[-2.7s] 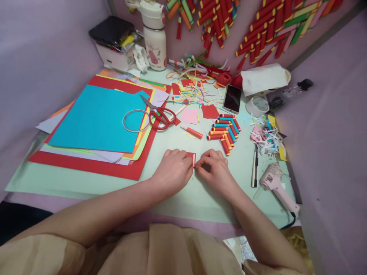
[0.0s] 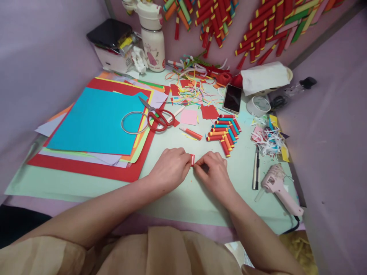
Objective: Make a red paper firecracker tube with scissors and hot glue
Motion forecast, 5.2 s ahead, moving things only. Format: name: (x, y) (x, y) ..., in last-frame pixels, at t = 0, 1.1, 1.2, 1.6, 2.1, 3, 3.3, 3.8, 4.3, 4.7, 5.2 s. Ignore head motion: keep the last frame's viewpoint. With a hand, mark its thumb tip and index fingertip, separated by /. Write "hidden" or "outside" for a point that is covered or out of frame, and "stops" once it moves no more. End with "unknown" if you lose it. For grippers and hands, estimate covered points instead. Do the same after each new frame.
right hand: (197, 165)/(199, 169) (196, 164)/(194, 166) (196, 164)/(195, 165) (196, 160)/(197, 165) (195, 157)/(196, 159) (200, 163)/(193, 161) (201, 162)/(194, 160) (200, 163)/(194, 160) (197, 163)/(195, 163) (195, 161)/(195, 166) (196, 161)/(197, 166)

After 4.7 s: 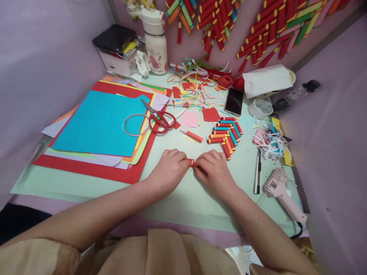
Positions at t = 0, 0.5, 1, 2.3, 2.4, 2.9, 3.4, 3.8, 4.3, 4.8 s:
small red rolled paper tube: (192, 163) (193, 162) (193, 162) (192, 161) (191, 161) (193, 160) (192, 147) (185, 142) (188, 147) (183, 155)
left hand: (188, 165)/(188, 169) (190, 160)/(187, 167) (189, 159)/(187, 165) (188, 158)/(187, 163) (187, 157)/(186, 161) (189, 161)/(188, 164) (189, 147)/(190, 148) (182, 144)/(181, 142) (189, 153)/(189, 150) (185, 153)/(188, 149)
right hand: (195, 164)/(195, 168) (196, 163)/(198, 169) (197, 163)/(198, 167) (197, 161)/(197, 166) (197, 161)/(197, 165) (197, 161)/(198, 164) (212, 148)/(211, 148) (185, 144)/(185, 146) (194, 148)/(190, 144) (193, 153)/(188, 146)

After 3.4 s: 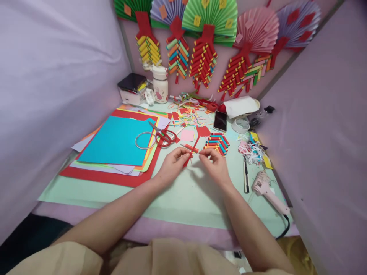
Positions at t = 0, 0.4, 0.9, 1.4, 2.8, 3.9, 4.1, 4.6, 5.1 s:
small red rolled paper tube: (191, 153) (186, 148) (189, 151) (185, 157) (190, 154) (186, 152) (185, 150) (185, 148) (181, 147)
pink hot glue gun: (266, 189) (266, 189) (266, 189) (266, 189) (266, 189) (266, 189) (266, 189) (264, 186) (275, 175)
left hand: (189, 152)/(190, 154) (184, 149)/(183, 149) (189, 154)/(189, 154) (187, 154)/(189, 153) (191, 159)/(187, 159) (188, 156)/(187, 151) (187, 153)/(185, 150) (188, 153)/(184, 149) (185, 150)/(181, 147)
right hand: (206, 153)/(206, 153) (186, 150)/(186, 152) (193, 152)/(190, 150) (193, 155)/(189, 151) (189, 155)/(191, 159) (193, 155)/(192, 153) (219, 171)/(216, 167) (268, 199)/(269, 186) (279, 195)/(270, 183)

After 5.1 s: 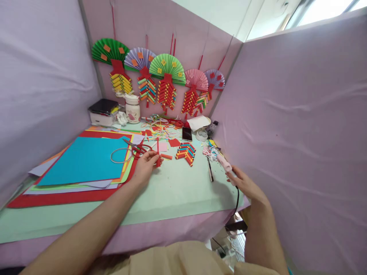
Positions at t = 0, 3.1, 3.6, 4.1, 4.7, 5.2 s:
small red rolled paper tube: (158, 154) (165, 158) stops
pink hot glue gun: (224, 162) (181, 169) (180, 169) (181, 169) (181, 169) (184, 169)
left hand: (161, 155)/(158, 155) (166, 160)/(164, 159) stops
right hand: (227, 173)/(223, 169) (178, 176)/(180, 173) (178, 176)/(180, 174) unknown

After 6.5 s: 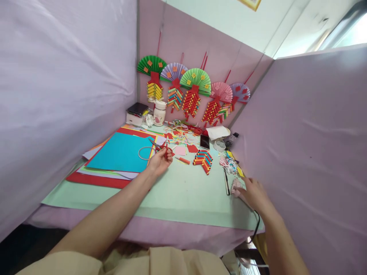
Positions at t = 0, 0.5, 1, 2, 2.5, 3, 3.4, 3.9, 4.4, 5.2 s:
small red rolled paper tube: (167, 148) (168, 151) (168, 150) (168, 150) (169, 150) (168, 149) (169, 149) (169, 150) (170, 149) (178, 156)
thin yellow paper strip: hidden hidden hidden hidden hidden hidden (188, 132) (193, 141) (180, 158) (183, 158)
left hand: (167, 149)/(167, 149) (168, 152)/(168, 152) (167, 152)/(166, 152) (167, 153)/(167, 153) (168, 153)/(166, 153) (168, 153)/(167, 152) (169, 152)/(168, 152) (169, 151)/(168, 152) (169, 152)/(170, 152) (179, 157)/(178, 158)
right hand: (237, 185)/(239, 179) (178, 134)/(178, 135) (175, 137)/(174, 139) (172, 136)/(171, 136) (176, 132)/(175, 134) (177, 132)/(176, 133) (191, 134)/(191, 134) (198, 137)/(196, 138) (184, 160)/(185, 161) (186, 160)/(186, 161)

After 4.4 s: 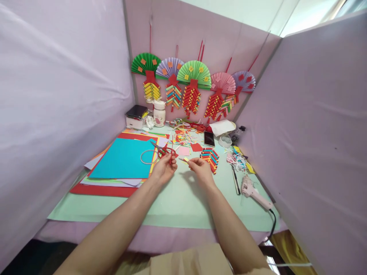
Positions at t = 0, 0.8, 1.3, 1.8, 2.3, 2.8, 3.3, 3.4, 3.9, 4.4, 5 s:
small red rolled paper tube: (172, 152) (181, 158) (186, 159) (186, 159) (187, 160) (189, 160) (189, 162) (189, 162) (187, 159) (189, 161) (190, 161)
left hand: (172, 154)/(172, 154) (182, 159)/(181, 161) (186, 160)/(185, 161) (185, 160)/(184, 163) (185, 161)/(185, 165) (186, 163)/(187, 165) (187, 164)/(189, 166) (187, 164)/(189, 167) (185, 162)/(185, 164) (188, 163)/(188, 166) (191, 164)/(189, 166)

